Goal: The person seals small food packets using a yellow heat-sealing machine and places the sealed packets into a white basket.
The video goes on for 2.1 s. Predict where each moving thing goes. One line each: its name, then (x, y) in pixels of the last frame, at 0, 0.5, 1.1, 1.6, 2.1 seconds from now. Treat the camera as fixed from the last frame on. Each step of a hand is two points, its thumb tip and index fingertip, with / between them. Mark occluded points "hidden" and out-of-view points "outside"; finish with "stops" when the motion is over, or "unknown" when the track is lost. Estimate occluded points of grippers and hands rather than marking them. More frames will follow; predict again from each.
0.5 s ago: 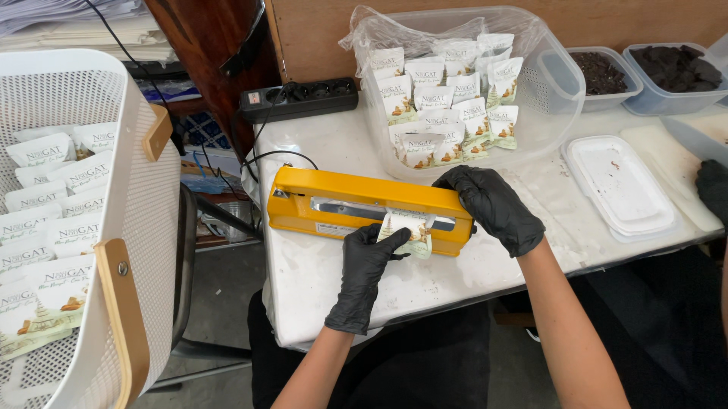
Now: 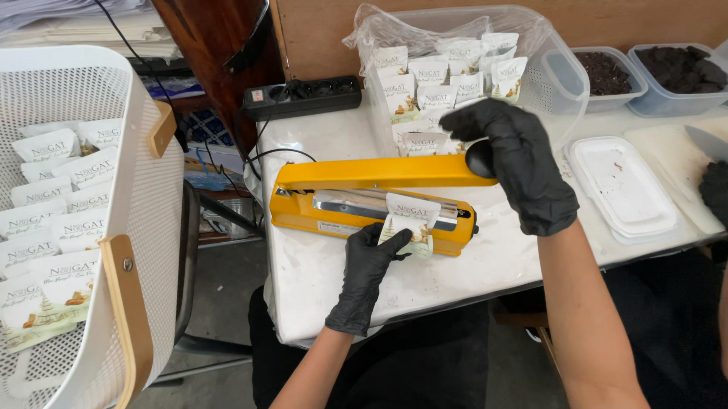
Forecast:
white nougat packet: (409, 224) (412, 221) (366, 255) (161, 332) outside
left hand: (417, 231)/(402, 228) (419, 233)/(401, 222) (370, 273)/(356, 250) (76, 330)/(85, 319) outside
right hand: (467, 118)/(447, 116) (473, 193)/(483, 187) (376, 240)/(382, 227) (212, 278)/(213, 268) outside

